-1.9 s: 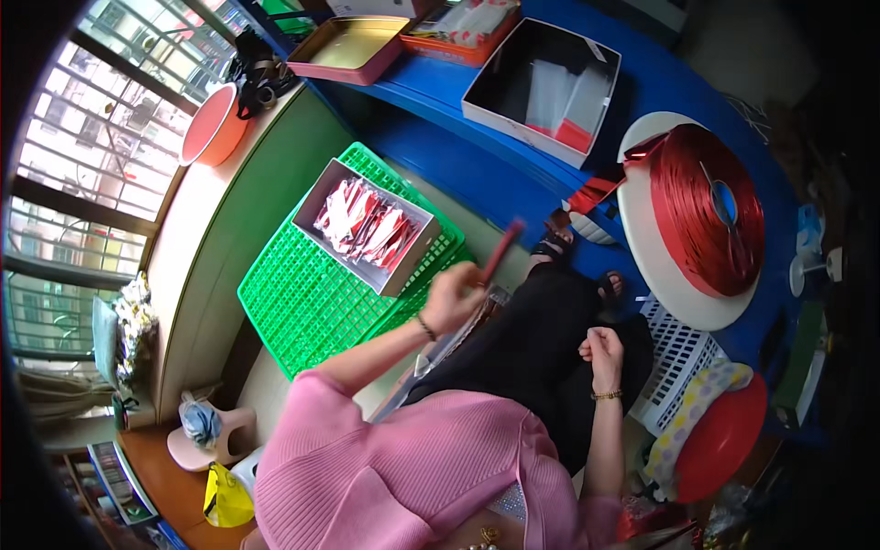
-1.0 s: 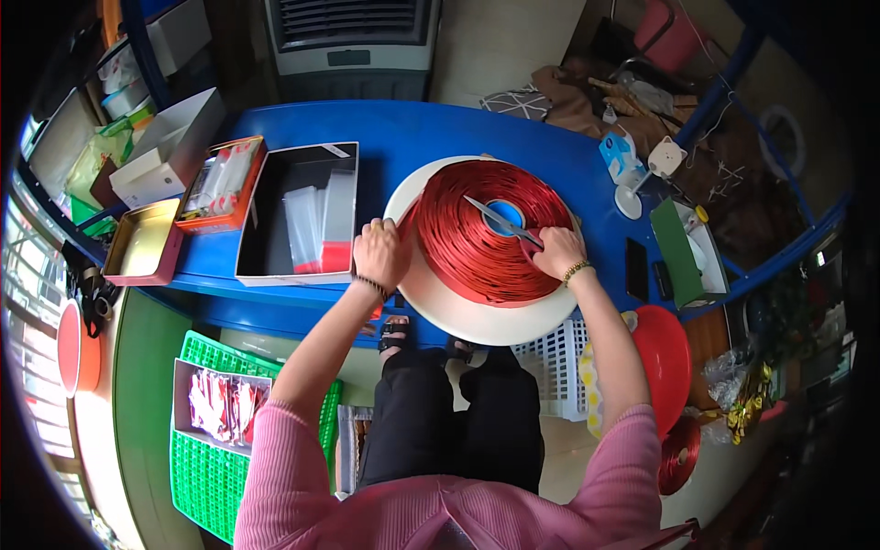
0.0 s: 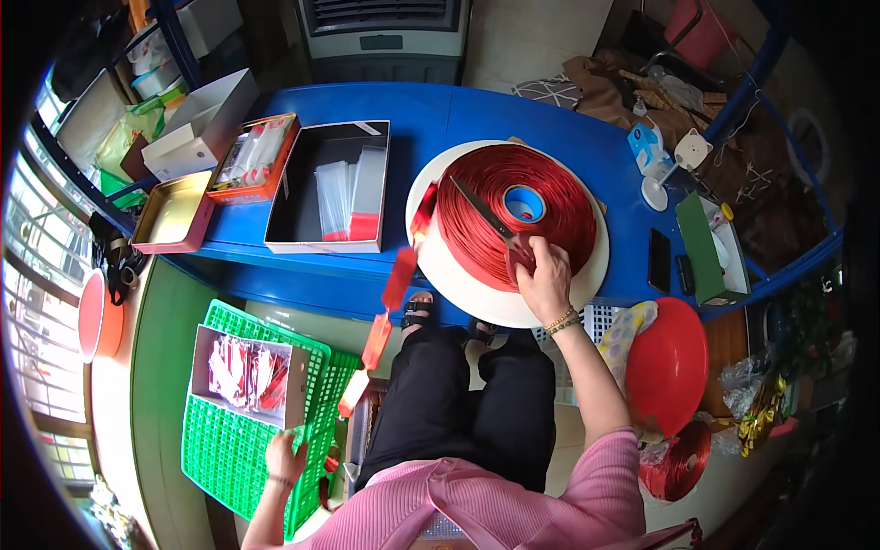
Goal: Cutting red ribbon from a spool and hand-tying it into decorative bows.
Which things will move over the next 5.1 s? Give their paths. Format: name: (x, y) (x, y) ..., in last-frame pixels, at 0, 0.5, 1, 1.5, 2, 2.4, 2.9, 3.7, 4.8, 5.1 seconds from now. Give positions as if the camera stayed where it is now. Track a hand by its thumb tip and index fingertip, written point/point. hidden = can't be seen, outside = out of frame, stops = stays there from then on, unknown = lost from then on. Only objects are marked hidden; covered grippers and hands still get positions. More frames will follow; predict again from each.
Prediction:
red-handled scissors: (500, 228) (498, 228) (526, 215) (517, 214) (523, 211) (486, 292) (433, 393) (425, 393) (525, 214) (525, 214)
length of red ribbon: (369, 360) (413, 273) (420, 293) (416, 295) (368, 336) (370, 349) (369, 366) (383, 364) (386, 301) (382, 311)
left hand: (305, 447)/(295, 439) (409, 294)/(383, 269) (422, 315)/(413, 296) (421, 317)/(419, 308) (371, 337)/(363, 342) (365, 351)/(361, 338) (371, 358)/(375, 358) (380, 365)/(386, 367) (382, 289)/(394, 289) (373, 285)/(385, 281)
right hand: (519, 263)/(530, 242) (522, 251)/(531, 236) (551, 240)/(558, 224) (545, 243)/(552, 225) (548, 240)/(555, 223) (490, 362)/(488, 366) (445, 416)/(455, 410) (435, 417)/(445, 413) (399, 362)/(411, 322) (400, 359)/(409, 354)

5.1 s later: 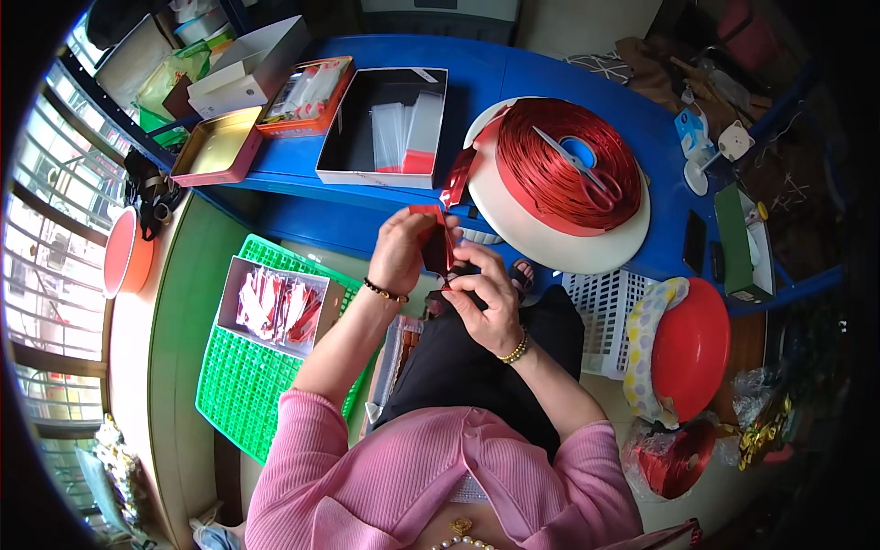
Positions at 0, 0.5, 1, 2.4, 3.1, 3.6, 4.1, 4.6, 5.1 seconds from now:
length of red ribbon: (435, 239) (463, 268) (420, 191) (385, 197) (346, 179) (437, 217) (387, 210) (470, 251) (437, 225)
left hand: (430, 212)/(441, 210) (473, 310)/(499, 242) (435, 153)/(451, 190) (344, 169)/(400, 176) (322, 133)/(349, 141) (452, 213)/(466, 219) (361, 176)/(399, 188) (494, 269)/(495, 274) (452, 213)/(462, 226)
right hand: (450, 286)/(460, 281) (486, 261)/(490, 258) (422, 315)/(432, 253) (458, 291)/(458, 283) (444, 315)/(441, 308) (483, 244)/(469, 187) (473, 314)/(475, 311) (490, 228)/(485, 225) (462, 311)/(464, 276)

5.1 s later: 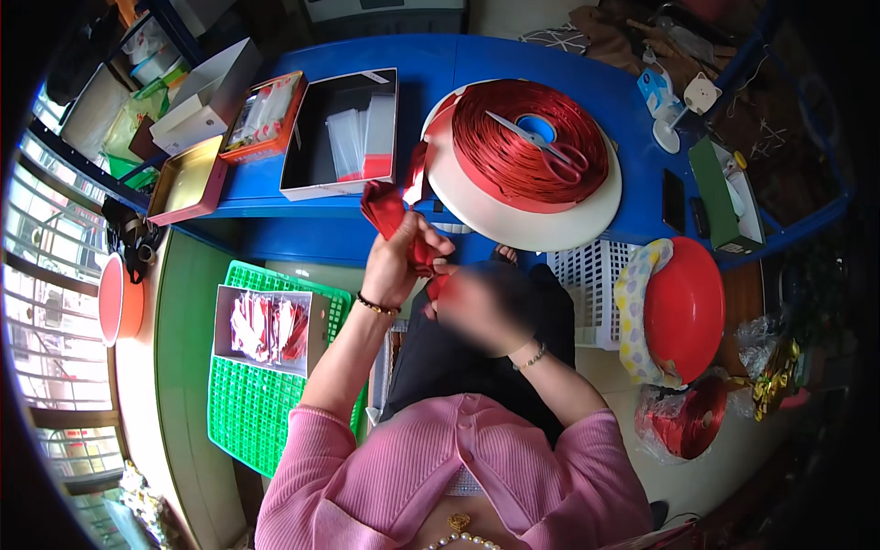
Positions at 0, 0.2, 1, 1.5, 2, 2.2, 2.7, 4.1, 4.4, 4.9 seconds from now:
length of red ribbon: (399, 227) (401, 227) (459, 291) (458, 329) (449, 361) (449, 368) (447, 344) hidden (449, 333) (450, 344)
left hand: (411, 213)/(423, 225) (416, 222)/(428, 233) (469, 286)/(473, 308) (466, 324)/(476, 315) (460, 349)/(469, 353) (462, 353)/(472, 359) (457, 335)/(468, 341) (454, 315)/(447, 291) (456, 330)/(434, 282) (460, 331)/(471, 328)
right hand: (436, 308)/(435, 273) (481, 294)/(468, 268) (475, 273)/(466, 256) (460, 306)/(462, 300) (464, 341)/(455, 322) (456, 341)/(445, 326) (464, 322)/(461, 308) (447, 297)/(459, 288) (466, 306)/(466, 295) (463, 323)/(465, 305)

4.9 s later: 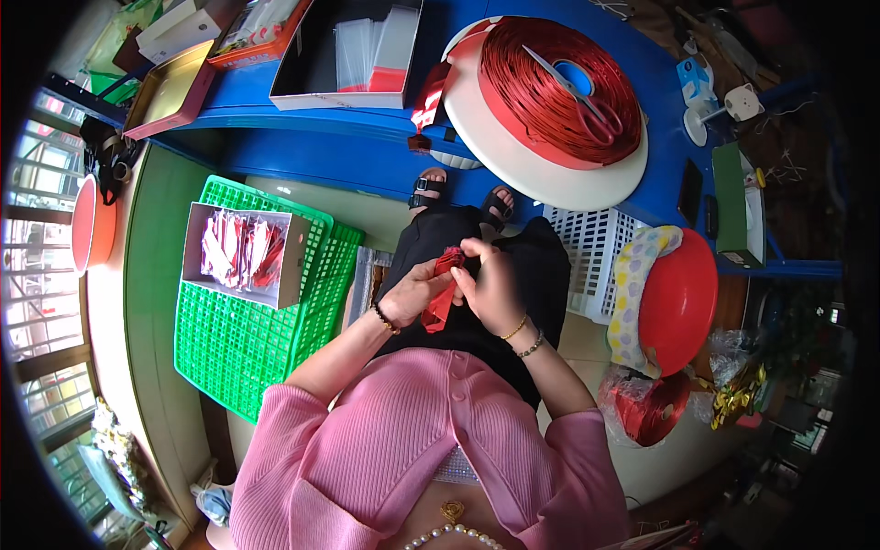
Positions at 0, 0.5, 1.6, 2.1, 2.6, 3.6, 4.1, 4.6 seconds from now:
length of red ribbon: (441, 289) (443, 307) (431, 266) (429, 250) (432, 254) (447, 175) (488, 170) (486, 188)
left hand: (453, 276)/(465, 274) (456, 288)/(464, 299) (435, 242)/(448, 245) (426, 225)/(439, 225) (418, 218)/(434, 215) (394, 108)/(398, 107) (375, 62)/(357, 61) (357, 67)/(352, 70)
right hand: (460, 268)/(465, 248) (454, 282)/(452, 254) (442, 277)/(446, 255) (438, 263)/(430, 267) (437, 267)/(438, 278) (458, 206)/(465, 204) (488, 203)/(489, 204) (486, 218)/(488, 214)

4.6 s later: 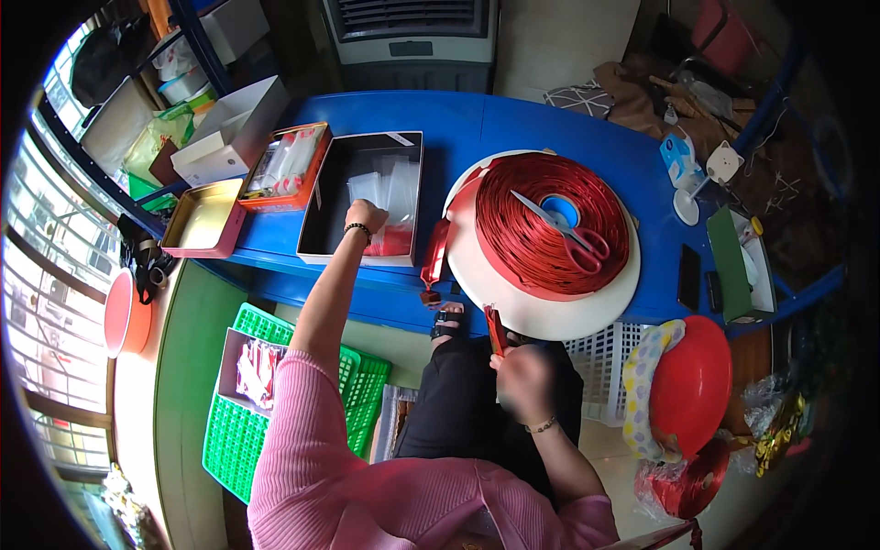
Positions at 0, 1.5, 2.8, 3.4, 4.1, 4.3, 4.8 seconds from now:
length of red ribbon: (495, 331) (477, 338) (469, 350) (478, 359) (461, 363) (452, 341) (446, 349)
clear plastic sleeve: (377, 206) (433, 301) (439, 306) (447, 317) (438, 324) (444, 332) (447, 351)
left hand: (379, 215)/(374, 217) (448, 315)/(452, 317) (440, 320)/(444, 328) (466, 321)/(472, 314) (457, 332)/(469, 335) (471, 345)/(485, 353) (455, 343)/(469, 347)
right hand: (496, 358)/(498, 354) (488, 362)/(493, 360) (485, 374)/(491, 373) (477, 374)/(483, 373) (477, 386)/(473, 373) (480, 381)/(477, 368) (472, 382)/(469, 371)

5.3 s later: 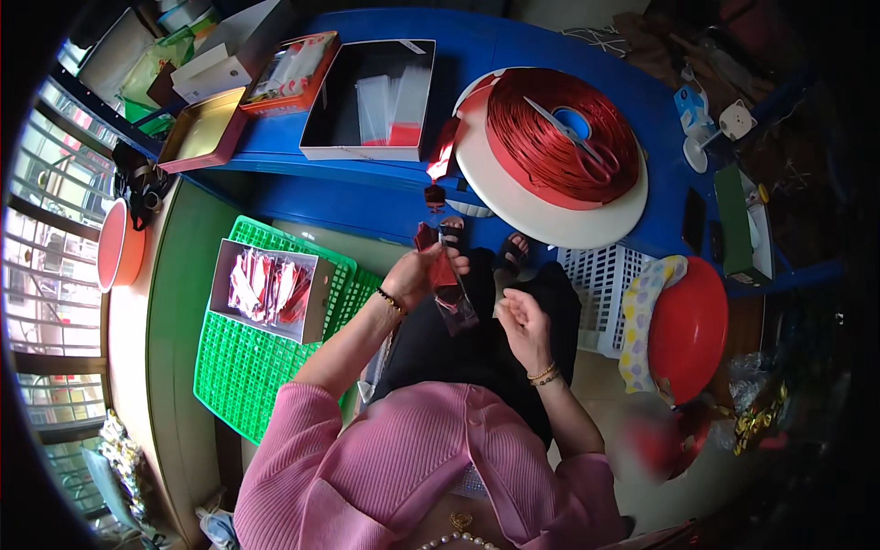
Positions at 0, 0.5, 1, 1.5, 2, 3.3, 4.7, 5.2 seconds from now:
length of red ribbon: (440, 271) (463, 264) (460, 272) (466, 273) (463, 278) (466, 286) (457, 293) (449, 295)
clear plastic sleeve: (447, 286) (463, 260) (459, 269) (466, 270) (463, 281) (466, 288) (457, 295) (449, 298)
left hand: (434, 241)/(453, 249) (458, 299)/(457, 310) (458, 298)/(457, 308) (462, 297)/(460, 307) (458, 299)/(459, 303) (446, 312)/(441, 304) (435, 340)/(439, 333) (439, 335)/(437, 335)
right hand: (500, 308)/(505, 294) (467, 300)/(465, 303) (452, 324)/(464, 318) (461, 326)/(471, 319) (563, 309)/(568, 313) (483, 335)/(472, 322) (460, 343)/(459, 336) (459, 331)/(461, 333)

